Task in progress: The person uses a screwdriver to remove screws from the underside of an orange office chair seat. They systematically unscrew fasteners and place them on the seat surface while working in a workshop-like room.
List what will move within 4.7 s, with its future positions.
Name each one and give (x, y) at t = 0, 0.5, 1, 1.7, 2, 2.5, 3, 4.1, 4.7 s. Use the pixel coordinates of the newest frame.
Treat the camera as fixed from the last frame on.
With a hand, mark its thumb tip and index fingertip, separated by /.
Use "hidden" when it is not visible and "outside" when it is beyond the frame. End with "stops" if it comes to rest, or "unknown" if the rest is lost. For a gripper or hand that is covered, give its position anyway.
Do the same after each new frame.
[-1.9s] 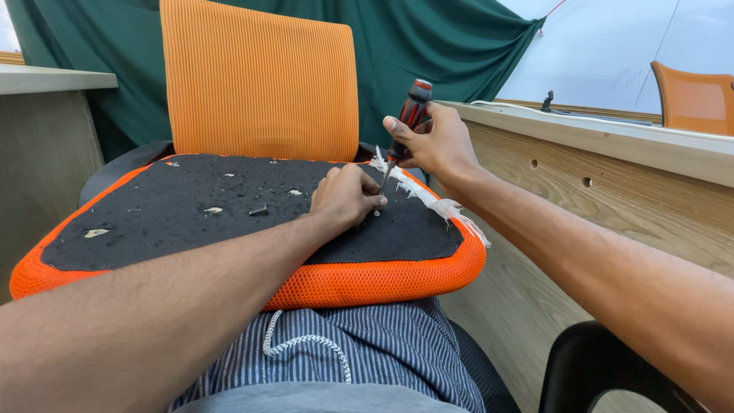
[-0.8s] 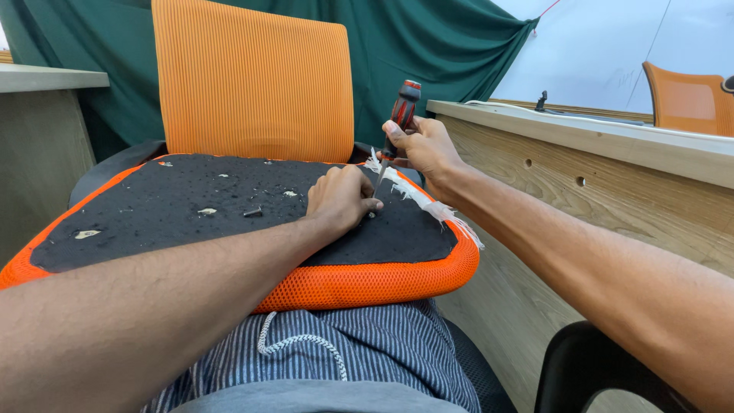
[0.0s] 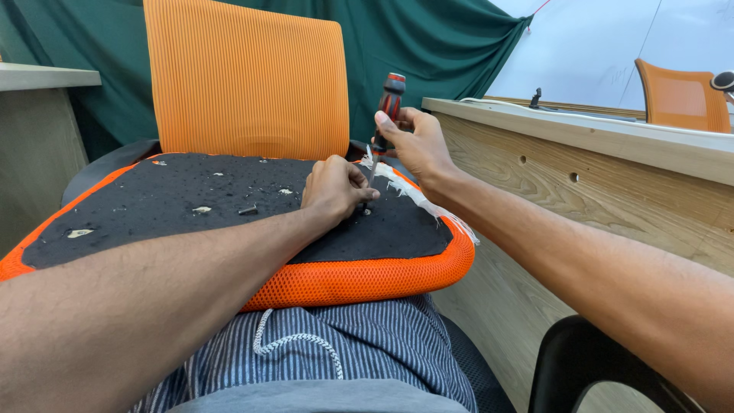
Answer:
left hand: (377, 197)/(363, 199) (375, 192)/(370, 189) (375, 195)/(367, 196) (378, 200)/(367, 196) (378, 199)/(366, 196) (378, 191)/(371, 189) (381, 190)/(370, 183) (376, 189)/(374, 190) (357, 197)/(366, 196)
right hand: (381, 117)/(380, 125) (385, 124)/(384, 126) (390, 125)/(387, 128) (385, 120)/(385, 117) (386, 121)/(390, 115) (386, 122)/(391, 118) (386, 125)/(386, 126) (384, 126)/(387, 121) (396, 120)/(392, 112)

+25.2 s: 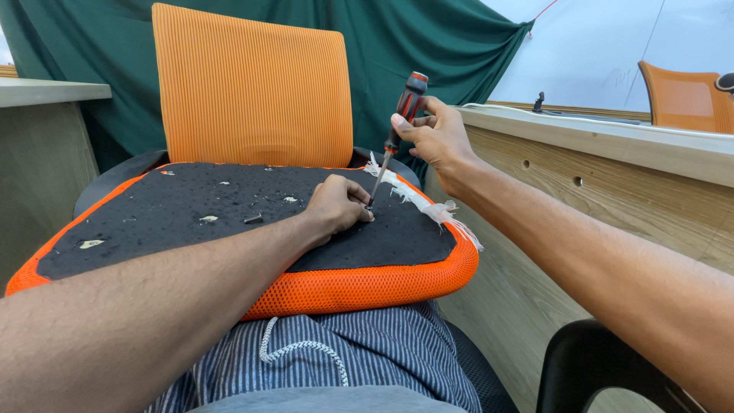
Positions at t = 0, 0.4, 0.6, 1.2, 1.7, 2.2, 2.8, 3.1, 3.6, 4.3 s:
right hand: (398, 122)/(403, 114) (396, 122)/(403, 114) (398, 118)/(399, 108) (395, 123)/(399, 115) (396, 122)/(397, 112) (400, 120)/(396, 111) (394, 121)/(397, 116) (394, 111)/(392, 114) (407, 107)/(392, 108) (390, 119)/(396, 116)

